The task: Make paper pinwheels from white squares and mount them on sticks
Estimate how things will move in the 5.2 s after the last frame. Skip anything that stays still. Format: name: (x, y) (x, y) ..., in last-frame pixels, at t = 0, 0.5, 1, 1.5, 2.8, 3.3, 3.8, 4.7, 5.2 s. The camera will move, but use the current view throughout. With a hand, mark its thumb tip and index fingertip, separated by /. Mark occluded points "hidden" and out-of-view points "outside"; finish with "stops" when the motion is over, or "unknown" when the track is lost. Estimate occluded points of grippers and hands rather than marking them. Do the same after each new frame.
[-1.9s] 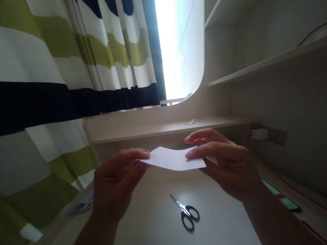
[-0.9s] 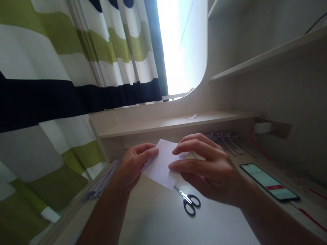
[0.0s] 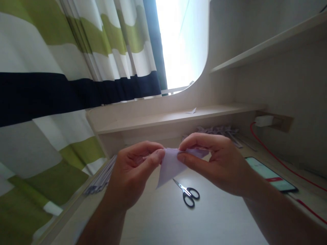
white paper square: (172, 163) (171, 163) (170, 163) (171, 170) (171, 175) (168, 162) (172, 166) (174, 156) (173, 152)
left hand: (167, 151)/(170, 152) (166, 151)/(168, 152) (167, 151)/(169, 153) (168, 155)/(170, 159) (169, 157)/(171, 157) (162, 151)/(164, 153) (171, 159)/(171, 162) (168, 154)/(169, 153) (166, 152)/(167, 152)
right hand: (179, 157)/(178, 157) (177, 156)/(177, 153) (178, 157)/(179, 155) (176, 162)/(178, 158) (176, 162)/(181, 159) (176, 160)/(176, 156) (177, 159)/(178, 158) (184, 150)/(184, 145) (190, 142)/(189, 138)

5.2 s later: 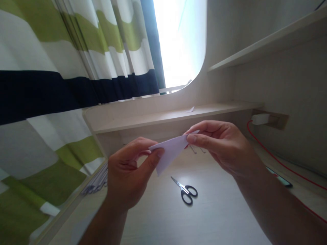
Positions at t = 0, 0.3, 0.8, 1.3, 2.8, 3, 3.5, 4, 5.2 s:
white paper square: (170, 150) (170, 148) (172, 143) (157, 137) (170, 145) (167, 142) (161, 138) (173, 146) (201, 193)
left hand: (163, 151)/(164, 150) (164, 151)/(164, 151) (169, 153)/(168, 154) (154, 140)/(151, 143) (166, 149)/(163, 152) (165, 147)/(161, 150) (158, 141)/(152, 144) (170, 151)/(165, 152) (197, 191)/(189, 199)
right hand: (186, 140)/(186, 136) (187, 135)/(185, 132) (166, 162)/(161, 163) (168, 158)/(169, 164) (174, 144)/(173, 152) (171, 149)/(170, 156) (172, 154)/(173, 162) (179, 166)/(181, 178) (203, 174)/(204, 180)

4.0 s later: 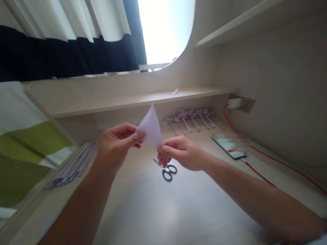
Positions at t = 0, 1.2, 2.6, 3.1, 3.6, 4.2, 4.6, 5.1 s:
white paper square: (151, 128) (179, 171) (170, 170) (168, 166) (168, 171) (170, 166) (172, 167) (172, 170)
left hand: (147, 134)/(142, 135) (175, 170)/(167, 177) (170, 164)/(165, 160) (170, 161)/(168, 165) (170, 169)/(165, 176) (174, 171)/(173, 175) (172, 162)/(176, 167) (169, 163)/(175, 167)
right hand: (156, 149)/(160, 160) (182, 154)/(182, 159) (180, 167)/(178, 159) (184, 168)/(175, 168) (182, 172)/(176, 174) (179, 170)/(178, 170) (180, 166)/(180, 171) (180, 166)/(181, 166)

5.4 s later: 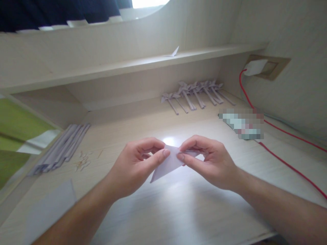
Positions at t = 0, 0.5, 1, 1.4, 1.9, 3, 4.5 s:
white paper square: (169, 162) (170, 161) (167, 155) (166, 156) (167, 151) (177, 150) (121, 122)
left hand: (171, 152)/(171, 157) (170, 153)/(170, 157) (165, 149)/(165, 150) (164, 148)/(164, 150) (160, 146)/(161, 147) (171, 154)/(168, 164) (105, 131)/(111, 144)
right hand: (180, 156)/(180, 156) (180, 155)/(179, 153) (178, 152)/(181, 151) (178, 148)/(180, 149) (181, 144)/(180, 142) (173, 159)/(170, 163) unknown

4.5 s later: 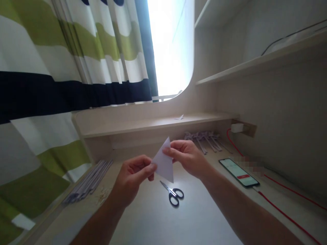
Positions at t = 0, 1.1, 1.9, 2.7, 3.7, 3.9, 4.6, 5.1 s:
white paper square: (164, 161) (168, 148) (165, 148) (161, 144) (162, 148) (163, 149) (158, 158) (166, 152)
left hand: (157, 164)/(155, 171) (160, 154)/(159, 160) (157, 151)/(156, 156) (156, 149)/(154, 153) (184, 192)/(163, 218) (159, 152)/(151, 159) (156, 148)/(152, 149) (165, 150)/(163, 152)
right hand: (164, 148)/(162, 153) (167, 158)/(164, 165) (170, 159)/(168, 168) (167, 163)/(169, 136) (170, 155)/(168, 147) (171, 156)/(169, 149) (164, 168)/(161, 151) (168, 152)/(169, 155)

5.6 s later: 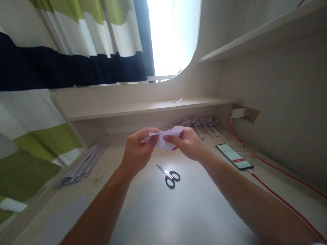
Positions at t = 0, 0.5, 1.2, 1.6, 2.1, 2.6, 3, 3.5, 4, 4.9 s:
white paper square: (165, 139) (166, 144) (162, 142) (160, 156) (142, 140) (132, 130) (131, 126) (126, 121) (123, 121) (113, 114)
black-handled scissors: (168, 175) (168, 175) (168, 175) (168, 175) (168, 175) (165, 175) (169, 177) (168, 172) (170, 142) (169, 151)
left hand: (161, 136)/(162, 134) (161, 140)/(162, 137) (159, 143)/(160, 140) (156, 147)/(158, 147) (138, 138)/(140, 139) (128, 131)/(131, 123) (127, 127)/(130, 122) (126, 120)/(127, 117) (122, 119)/(124, 120) (115, 116)/(115, 125)
right hand: (164, 137)/(166, 140) (169, 137)/(168, 134) (172, 135)/(170, 134) (167, 144)/(165, 144) (159, 150)/(162, 151) (169, 186)/(169, 180) (178, 183)/(178, 178) (176, 174)/(178, 176) (165, 149)/(175, 153) (162, 163)/(172, 160)

